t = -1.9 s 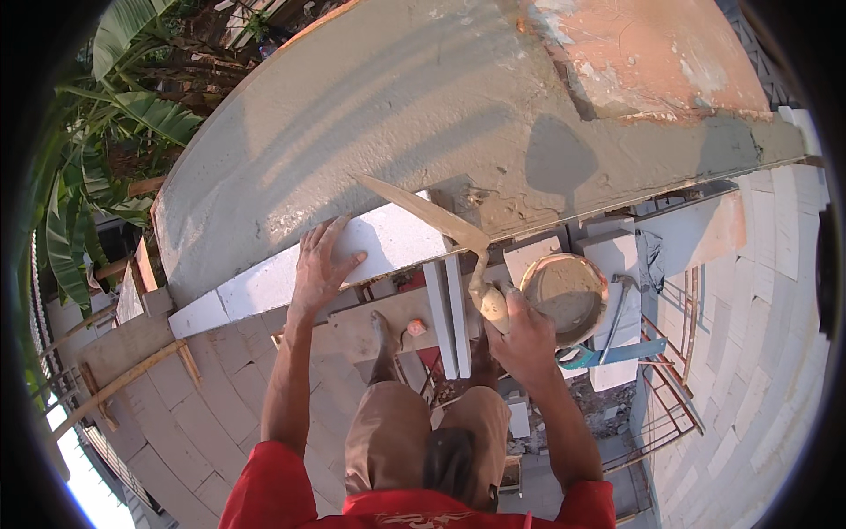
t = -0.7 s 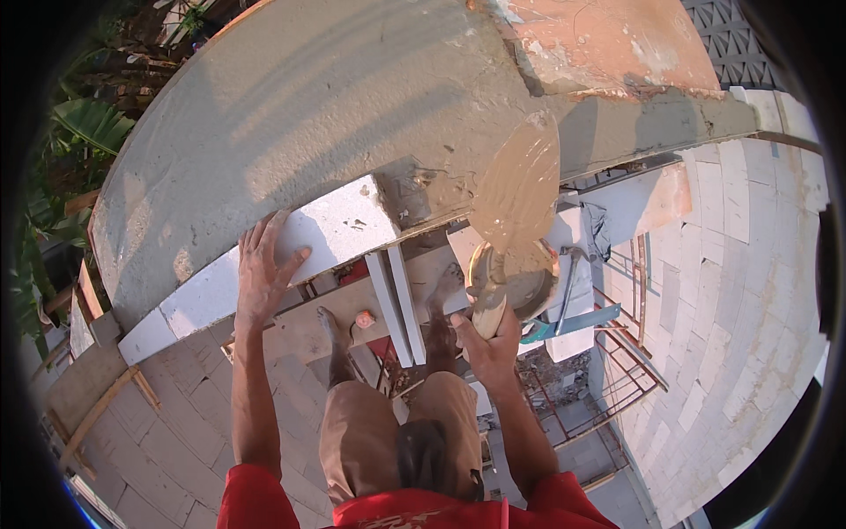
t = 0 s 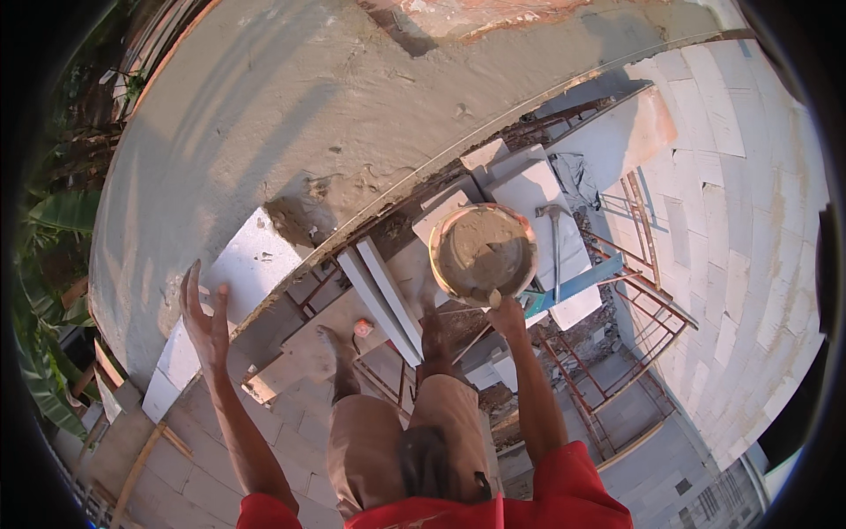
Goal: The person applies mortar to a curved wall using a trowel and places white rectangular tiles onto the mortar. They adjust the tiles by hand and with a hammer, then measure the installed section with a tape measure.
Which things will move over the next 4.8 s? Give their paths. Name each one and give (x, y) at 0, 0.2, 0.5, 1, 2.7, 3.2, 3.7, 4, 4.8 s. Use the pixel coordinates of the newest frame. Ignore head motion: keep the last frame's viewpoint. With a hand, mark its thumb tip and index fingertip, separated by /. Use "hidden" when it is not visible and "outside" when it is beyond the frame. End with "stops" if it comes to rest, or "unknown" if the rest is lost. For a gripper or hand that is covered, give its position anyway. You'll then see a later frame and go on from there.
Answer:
steel trowel with wooden handle: (492, 271) (477, 278) (470, 261) (497, 279) (432, 144) (540, 87) (526, 267) (478, 250) (563, 230)
right hand: (491, 311)/(500, 306) (483, 319)/(486, 318) (468, 308)/(472, 303) (508, 344)/(510, 338) (501, 123)/(518, 105) (628, 123)/(641, 122) (566, 316)/(576, 305) (500, 291)/(509, 283) (603, 304)/(607, 292)

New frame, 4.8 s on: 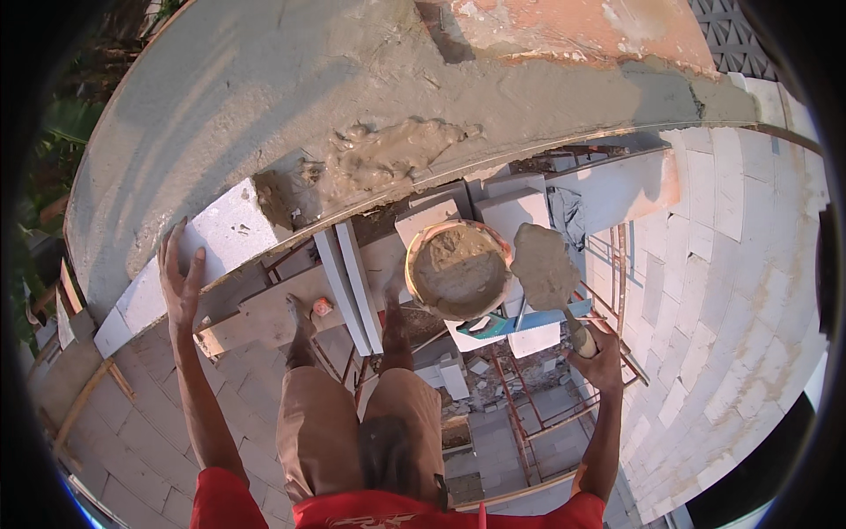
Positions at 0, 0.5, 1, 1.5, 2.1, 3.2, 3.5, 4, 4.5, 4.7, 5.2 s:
steel trowel with wooden handle: (549, 271) (597, 126) (588, 246) (572, 213) (431, 220) (492, 306) (457, 287) (567, 252) (628, 152) (593, 152) (629, 193)
right hand: (567, 351)/(574, 341) (665, 188)/(672, 167) (599, 346)/(603, 340) (588, 303)/(587, 306) (489, 305)/(507, 268) (489, 355)/(504, 345) (453, 334)/(461, 332) (559, 339)/(559, 324) (602, 234)/(625, 213) (568, 220)/(597, 200) (620, 266)/(606, 259)

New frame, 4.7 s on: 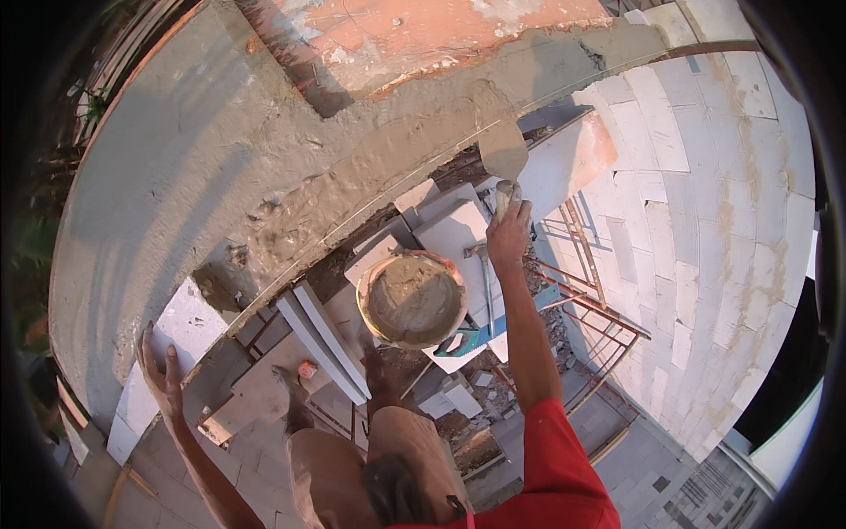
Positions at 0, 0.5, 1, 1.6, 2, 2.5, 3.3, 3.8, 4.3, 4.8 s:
steel trowel with wooden handle: (502, 145) (545, 173) (510, 248) (417, 313) (473, 267) (492, 154) (581, 153) (524, 138) (569, 216) (314, 334)
right hand: (500, 219)/(521, 190) (558, 247)/(543, 244) (538, 303)/(524, 317) (433, 345)/(430, 355) (506, 332)/(493, 334) (497, 234)/(515, 222) (567, 221)/(586, 217) (561, 192)/(565, 185) (546, 292)/(563, 285) (321, 443)/(331, 420)

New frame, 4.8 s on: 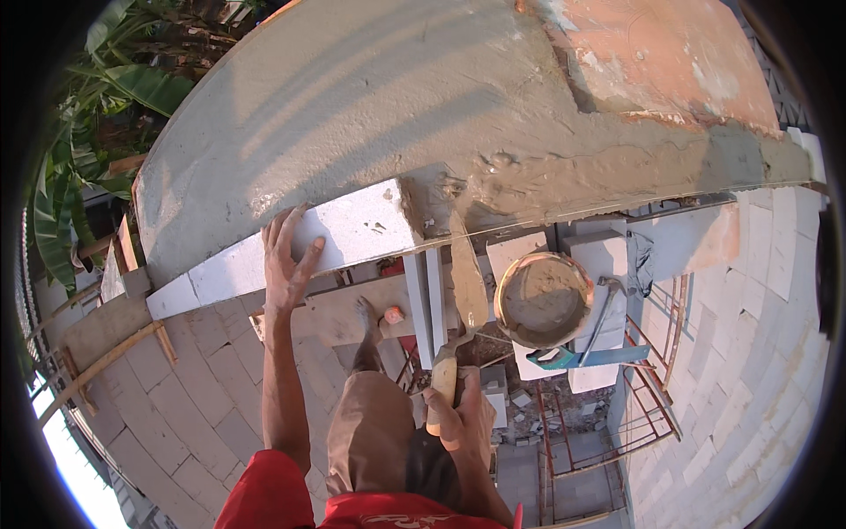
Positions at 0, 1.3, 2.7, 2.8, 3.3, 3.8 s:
steel trowel with wooden handle: (468, 291) (408, 252) (541, 318) (539, 320) (527, 331) (527, 331)
white rectangular block: (419, 311) (419, 311) (419, 311) (419, 311) (415, 296) (398, 300)
left hand: (325, 241)/(305, 208) (324, 271)/(316, 269) (387, 336)/(384, 322) (396, 320)/(391, 309) (423, 289)/(399, 284) (400, 303)/(387, 294)
right hand: (430, 395)/(447, 377) (385, 324)/(409, 320) (538, 362)/(523, 355) (529, 375)/(515, 369) (417, 443)/(422, 442) (404, 427)/(423, 422)

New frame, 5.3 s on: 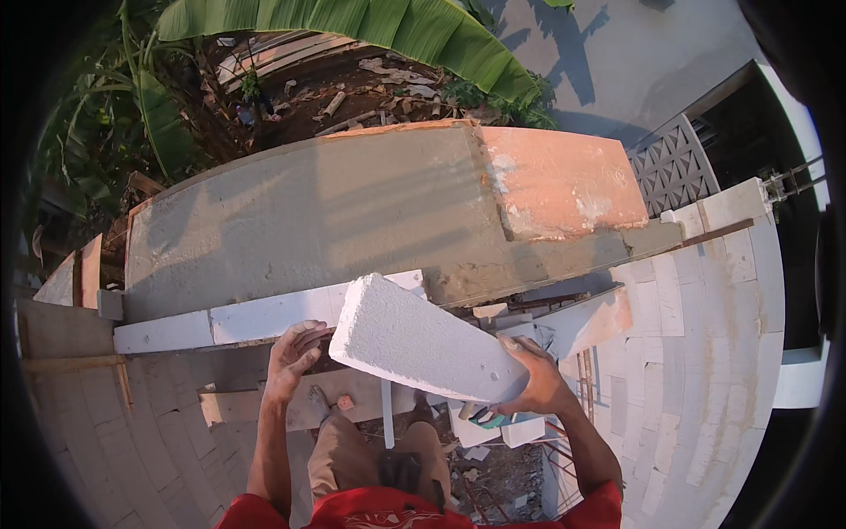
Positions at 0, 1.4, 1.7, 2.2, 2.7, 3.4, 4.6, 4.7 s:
white rectangular block: (426, 344) (492, 284) (494, 283) (498, 278) (510, 277) stops
left hand: (323, 353)/(320, 326) (433, 292)/(425, 267) (429, 293)/(423, 268) (425, 295)/(417, 271) (421, 294)/(407, 269) stops
right hand: (496, 408)/(502, 336) (532, 292)/(511, 251) (530, 291)/(509, 252) (539, 274)/(536, 242) (596, 287)/(599, 279) (591, 281)/(593, 274) (586, 265)/(591, 266) (586, 265)/(591, 266)

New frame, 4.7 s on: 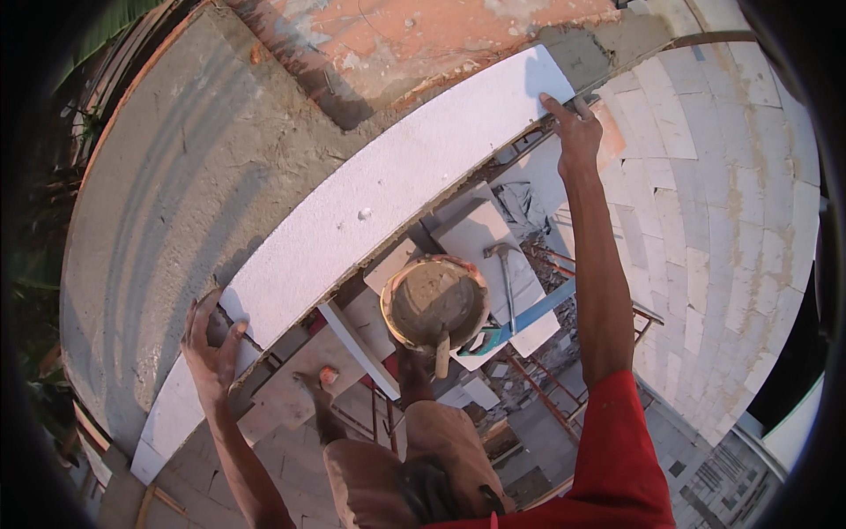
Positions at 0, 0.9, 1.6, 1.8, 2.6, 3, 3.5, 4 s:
white rectangular block: (390, 185) (390, 184) (361, 213) stops
metal claw hammer: (508, 279) (508, 279) (508, 279) (508, 279) (508, 279) (506, 273) (525, 274) (254, 403)
left hand: (249, 320)/(216, 291) (248, 318)/(217, 286) (252, 311)/(230, 283) (233, 310)/(223, 284) (242, 346)/(209, 302) (227, 367)/(190, 326) (231, 364)/(194, 324) (232, 362)/(196, 322)
right hand: (545, 98)/(555, 95) (590, 97)/(598, 91) (319, 219)/(304, 180) (402, 178)/(407, 133) (506, 286)/(517, 277) (507, 287)/(522, 278) (538, 281)/(547, 275) (350, 393)/(341, 368)

